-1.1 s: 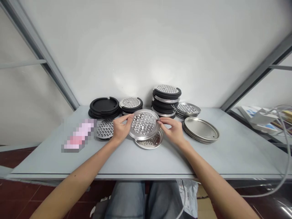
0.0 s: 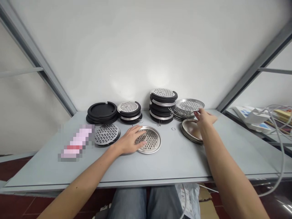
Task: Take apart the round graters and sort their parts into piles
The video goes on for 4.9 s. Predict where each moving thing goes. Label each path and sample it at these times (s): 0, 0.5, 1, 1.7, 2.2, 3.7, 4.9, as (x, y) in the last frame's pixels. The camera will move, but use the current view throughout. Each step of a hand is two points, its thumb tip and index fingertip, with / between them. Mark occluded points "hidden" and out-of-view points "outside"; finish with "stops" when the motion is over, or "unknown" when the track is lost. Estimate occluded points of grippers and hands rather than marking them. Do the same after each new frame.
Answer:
perforated steel lid: (190, 105) (187, 107) (186, 110) stops
left hand: (145, 143)/(147, 132) (145, 140)/(146, 132) (145, 140)/(146, 132) (144, 147)/(144, 129) (141, 140)/(142, 128) (143, 155)/(144, 125) (140, 137)/(148, 130)
right hand: (199, 109)/(205, 111) (193, 109)/(196, 110) unknown

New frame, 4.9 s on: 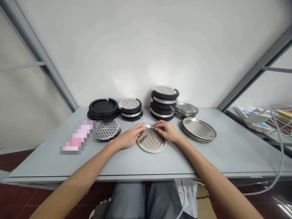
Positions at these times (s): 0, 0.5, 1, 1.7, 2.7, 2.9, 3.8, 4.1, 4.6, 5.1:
perforated grater disc: (151, 138) (151, 137) (151, 135) (150, 125) (109, 123) (108, 127) stops
round steel base tray: (151, 139) (151, 138) (151, 141) (149, 135) (149, 135) (149, 135) (149, 134) (149, 133) (149, 134) (149, 131)
left hand: (140, 133)/(148, 127) (147, 151)/(148, 126) (146, 153)/(147, 124) (149, 144)/(144, 117) (118, 128)/(102, 111) (116, 131)/(101, 116) (131, 140)/(131, 120) (150, 153)/(151, 124) (148, 153)/(147, 122) (151, 148)/(147, 120)
right hand: (156, 129)/(153, 130) (157, 131)/(156, 132) (159, 127)/(158, 128) (160, 123)/(160, 115) (163, 117)/(159, 119) (162, 118)/(159, 120) (160, 124)/(157, 124) (159, 126)/(156, 126) (161, 126)/(156, 126) (163, 125)/(156, 124)

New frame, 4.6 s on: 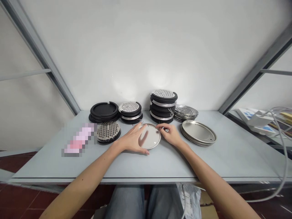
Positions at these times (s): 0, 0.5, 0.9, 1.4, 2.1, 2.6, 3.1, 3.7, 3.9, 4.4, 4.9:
round steel base tray: (147, 136) (147, 133) (147, 130) (151, 124) (150, 127) (153, 128) (152, 126) (171, 120) (193, 117) (200, 128) (199, 128)
left hand: (148, 156)/(147, 124) (150, 151)/(147, 123) (149, 142)/(146, 121) (144, 127)/(146, 122) (139, 120)/(140, 121) (141, 123)/(142, 123) (141, 123)/(142, 121) (140, 123)/(142, 120) (143, 126)/(144, 124) (145, 130)/(146, 130) (145, 134)/(148, 134)
right hand: (161, 129)/(155, 128) (162, 128)/(156, 126) (159, 133)/(154, 125) (162, 125)/(162, 122) (165, 121)/(165, 129) (167, 120)/(164, 125) (167, 120)/(165, 124) (191, 120)/(185, 121) (213, 121)/(206, 119) (199, 136)/(197, 135) (187, 130)/(185, 128)

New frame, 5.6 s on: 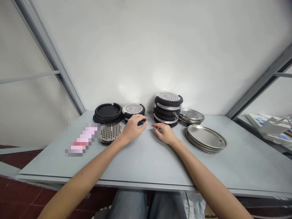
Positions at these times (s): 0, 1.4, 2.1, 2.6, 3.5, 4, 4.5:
black round grater holder: (134, 111) (155, 136) (151, 138) (147, 141) (145, 142) (145, 141) (144, 140)
perforated steel lid: (133, 108) (154, 131) (151, 134) (148, 139) (147, 141) (149, 139) (152, 137)
left hand: (146, 122)/(149, 119) (147, 149)/(155, 145) (150, 155)/(149, 131) (147, 159)/(147, 132) (149, 159)/(145, 130) (148, 156)/(145, 130) (146, 148)/(145, 130)
right hand: (155, 129)/(151, 127) (164, 119)/(156, 121) (158, 129)/(159, 129) (158, 127)/(159, 130) (152, 159)/(145, 133) (156, 157)/(150, 134) (162, 147)/(156, 133)

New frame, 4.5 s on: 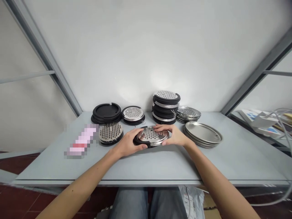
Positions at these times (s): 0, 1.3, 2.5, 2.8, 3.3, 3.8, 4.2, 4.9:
black round grater holder: (144, 139) (96, 108) (104, 108) (105, 108) (106, 108) (109, 109) stops
perforated steel lid: (152, 135) (150, 131) (149, 134) (149, 134) (149, 134) (149, 134) (149, 135) (151, 129)
round steel base tray: (152, 141) (150, 135) (149, 139) (149, 139) (149, 139) (149, 140) (148, 141) (151, 141)
left hand: (147, 147)/(144, 129) (90, 118)/(93, 110) (95, 115)/(98, 112) (94, 115)/(99, 113) (96, 114)/(100, 112) (100, 115)/(104, 112) (122, 117)/(125, 111) (145, 139)/(146, 126)
right hand: (162, 145)/(155, 131) (159, 134)/(154, 128) (156, 141)/(152, 131) (156, 141)/(152, 132) (156, 142)/(152, 132) (154, 148)/(150, 132) (153, 151)/(149, 133) (157, 136)/(155, 125)

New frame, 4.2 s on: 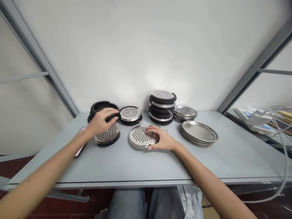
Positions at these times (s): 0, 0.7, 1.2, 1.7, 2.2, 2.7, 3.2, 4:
perforated steel lid: (144, 136) (146, 130) (145, 128) (167, 115) (202, 102) (184, 109) stops
left hand: (118, 118)/(120, 112) (141, 139)/(143, 127) (137, 131)/(138, 126) (137, 132)/(138, 124) (139, 136)/(141, 131) (139, 137)/(141, 133) (139, 137)/(141, 134) (136, 139)/(141, 132)
right hand: (149, 151)/(145, 133) (152, 136)/(151, 125) (160, 128)/(155, 124) (184, 117)/(182, 111) (201, 109)/(206, 111) (187, 106)/(190, 109) unknown

